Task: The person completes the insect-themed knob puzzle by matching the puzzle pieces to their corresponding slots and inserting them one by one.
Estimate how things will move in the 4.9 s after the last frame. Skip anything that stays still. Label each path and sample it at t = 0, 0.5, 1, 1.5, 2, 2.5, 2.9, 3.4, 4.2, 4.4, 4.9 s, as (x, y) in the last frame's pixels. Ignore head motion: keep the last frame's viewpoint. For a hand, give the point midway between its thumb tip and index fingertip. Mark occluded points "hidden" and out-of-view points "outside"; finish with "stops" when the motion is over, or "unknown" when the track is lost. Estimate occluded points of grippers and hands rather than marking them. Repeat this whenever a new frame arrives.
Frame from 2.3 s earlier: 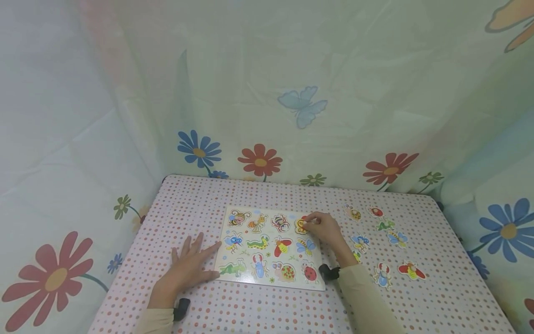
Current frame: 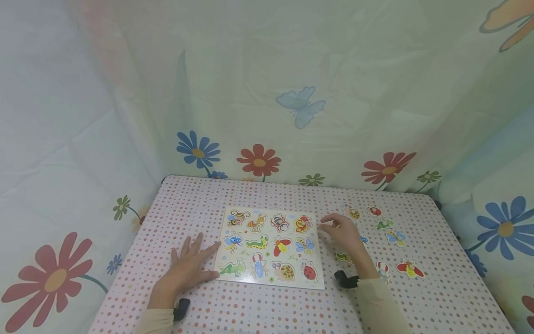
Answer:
blue mosquito puzzle piece: (363, 241) (363, 241) (363, 241) (359, 241) (359, 241) (358, 241) (352, 239) (333, 237) (294, 235) (283, 236) (260, 238)
right hand: (333, 224) (361, 227) (376, 233) (372, 238) (371, 240) (371, 240) (365, 238) (345, 235) (307, 233) (295, 233) (271, 236)

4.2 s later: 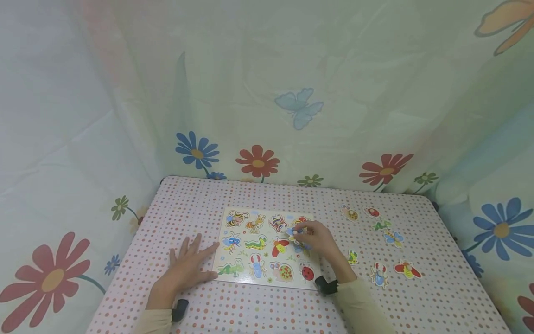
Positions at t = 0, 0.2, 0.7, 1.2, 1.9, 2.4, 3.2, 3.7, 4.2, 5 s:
blue mosquito puzzle piece: (293, 236) (282, 236) (258, 238) (235, 241) (232, 242) stops
right hand: (305, 233) (293, 234) (270, 237) (248, 239) (241, 242) (240, 244) (264, 231) (292, 232) (327, 237) (359, 248)

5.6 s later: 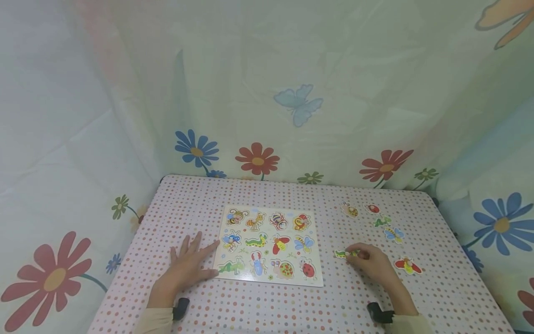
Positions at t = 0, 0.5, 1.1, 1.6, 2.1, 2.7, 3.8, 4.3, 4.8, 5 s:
green caterpillar puzzle piece: (346, 254) (347, 252) (329, 248) (306, 242) (273, 238) (259, 239) stops
right hand: (358, 254) (359, 252) (341, 247) (317, 241) (289, 238) (270, 238) (266, 241) (266, 242) (273, 236) (279, 233)

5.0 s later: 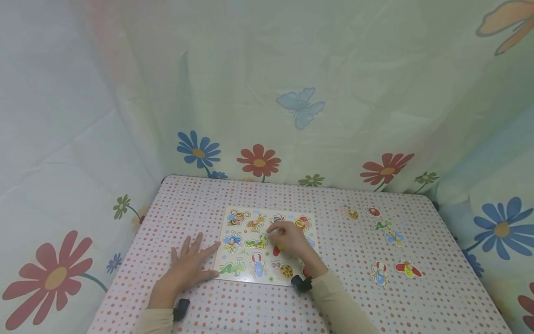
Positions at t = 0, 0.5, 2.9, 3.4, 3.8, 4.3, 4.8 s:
red-winged yellow firefly puzzle piece: (409, 270) (409, 270) hidden hidden hidden (391, 259) (361, 249)
right hand: (280, 235) (296, 230) unknown

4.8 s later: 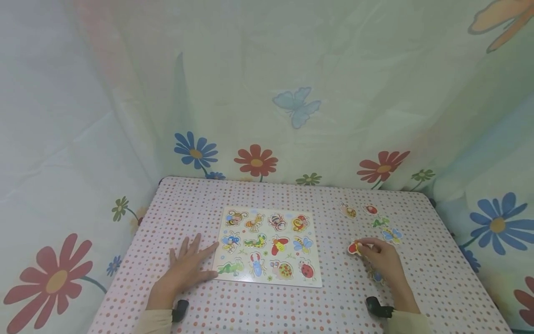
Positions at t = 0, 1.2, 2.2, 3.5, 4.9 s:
red-winged yellow firefly puzzle piece: (359, 247) (291, 241) (281, 243) stops
right hand: (369, 243) (305, 236) (289, 241) (306, 231) (403, 228)

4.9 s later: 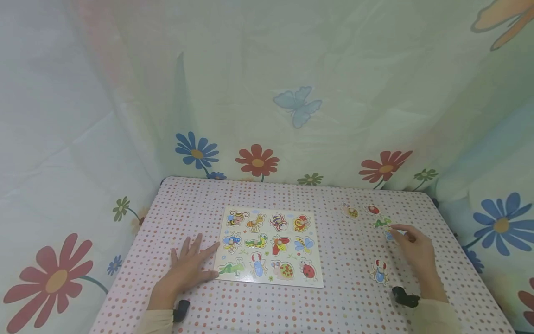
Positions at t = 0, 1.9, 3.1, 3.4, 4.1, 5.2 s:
blue dragonfly puzzle piece: (394, 236) (390, 240) (324, 241) (312, 242) (305, 245) (304, 245)
right hand: (405, 228) (407, 238) (338, 239) (326, 240) (319, 244) (317, 245)

